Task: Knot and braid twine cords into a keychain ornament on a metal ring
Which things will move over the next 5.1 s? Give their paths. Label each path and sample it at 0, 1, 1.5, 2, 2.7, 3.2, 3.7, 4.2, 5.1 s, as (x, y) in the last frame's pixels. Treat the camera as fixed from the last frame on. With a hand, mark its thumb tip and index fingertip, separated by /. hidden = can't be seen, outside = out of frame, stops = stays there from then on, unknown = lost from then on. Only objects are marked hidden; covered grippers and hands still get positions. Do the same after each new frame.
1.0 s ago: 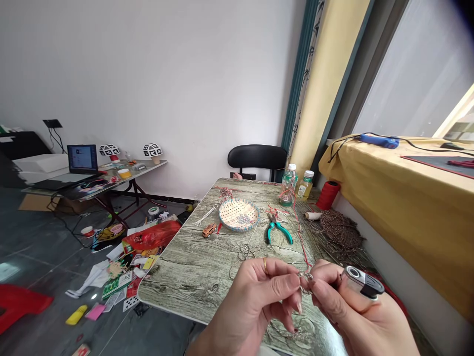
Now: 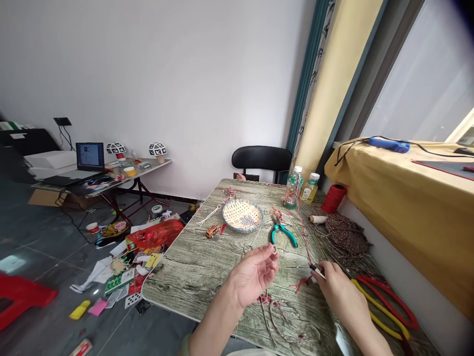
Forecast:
lighter: (317, 270) (320, 271) (328, 278) stops
metal key ring: (273, 250) (261, 249) (274, 202) (281, 208) (292, 218) (302, 237) (298, 238) (299, 233) (297, 229)
red cord: (306, 247) (306, 247) (302, 220) (301, 203) (327, 191) (334, 183) (343, 184) stops
left hand: (272, 248)/(273, 252) (257, 248)/(261, 248) (274, 196)/(275, 196) unknown
right hand: (316, 270)/(318, 272) (316, 259)/(319, 258) (302, 225)/(302, 223) (293, 216)/(292, 214) (320, 222)/(313, 223) (327, 236)/(317, 228) (317, 235)/(311, 227) (307, 236)/(299, 230) (309, 230)/(301, 228)

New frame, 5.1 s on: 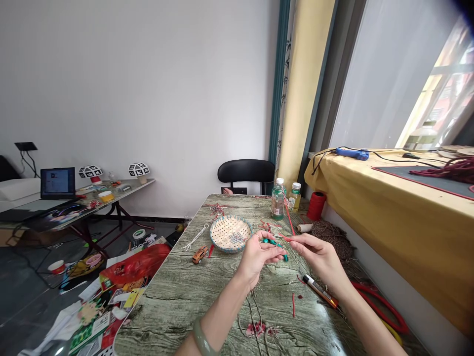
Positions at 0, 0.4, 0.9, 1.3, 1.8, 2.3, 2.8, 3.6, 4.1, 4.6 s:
metal key ring: (281, 244) (280, 239) (285, 241) (290, 242) (289, 239) (289, 234) hidden hidden hidden hidden
red cord: (290, 222) (290, 222) (290, 222) (291, 222) (291, 222) (289, 221) (302, 222) (308, 221) (316, 220) (304, 224)
left hand: (286, 248)/(277, 240) (281, 241)/(278, 235) (283, 240)/(282, 233) (290, 245)/(289, 237) (290, 238)/(290, 236) (290, 236)/(295, 236) (302, 233)/(305, 227) (315, 226)/(312, 241) (316, 229)/(309, 241) (306, 224)/(305, 225)
right hand: (292, 243)/(285, 241) (294, 243)/(290, 245) (293, 244)/(289, 249) (293, 243)/(291, 249) (291, 242)/(288, 238) (293, 236)/(287, 233) (307, 227)/(303, 229) (316, 228)/(314, 226) (315, 222)/(309, 222) (308, 231)/(303, 223)

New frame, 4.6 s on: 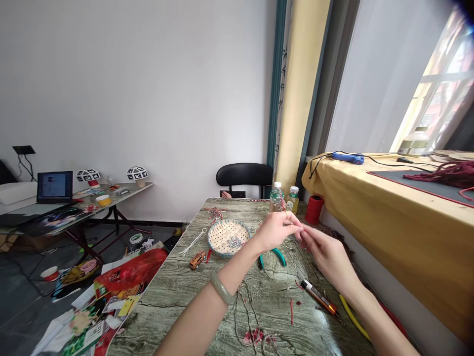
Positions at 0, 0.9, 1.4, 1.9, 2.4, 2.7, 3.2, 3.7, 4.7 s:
red cord: (301, 228) (285, 217) (295, 232) (295, 218) (294, 215) (290, 217) (291, 219) (291, 223) (295, 223)
left hand: (303, 229)/(302, 230) (293, 237)/(298, 239) (295, 232)/(297, 233) (291, 221)/(290, 221) (290, 216)/(291, 216) (290, 218)/(290, 220) (291, 221)/(293, 220) (290, 227)/(293, 222) (294, 224)/(297, 213)
right hand: (304, 236)/(300, 228) (300, 242)/(301, 256) (297, 230)/(302, 243) (293, 229)/(292, 227) (291, 222)/(290, 222) (291, 222)/(289, 220) (293, 221)/(292, 221) (295, 225)/(294, 223) (301, 229)/(300, 225)

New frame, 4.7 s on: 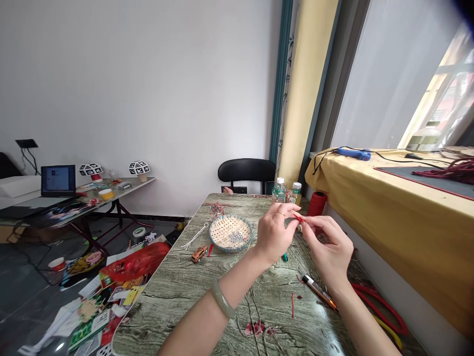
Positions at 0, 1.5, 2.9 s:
metal key ring: hidden (291, 245) (292, 272)
red cord: (298, 219) (287, 221) (287, 237)
left hand: (298, 220)/(301, 209) (290, 238)/(292, 245) (292, 265)/(295, 271)
right hand: (305, 224)/(304, 220) (301, 244)/(295, 245) unknown

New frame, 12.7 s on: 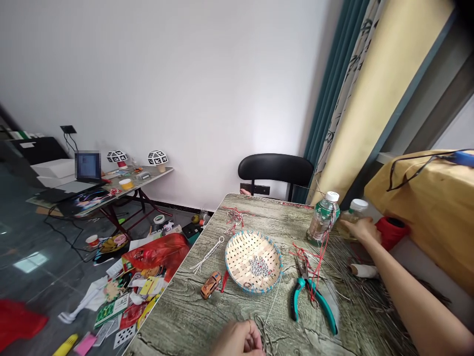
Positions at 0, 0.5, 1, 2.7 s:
brown twine cords: (267, 334) hidden hidden outside
left hand: outside/(260, 354) outside outside outside
right hand: (352, 222)/(356, 220) (334, 262)/(329, 255) outside outside

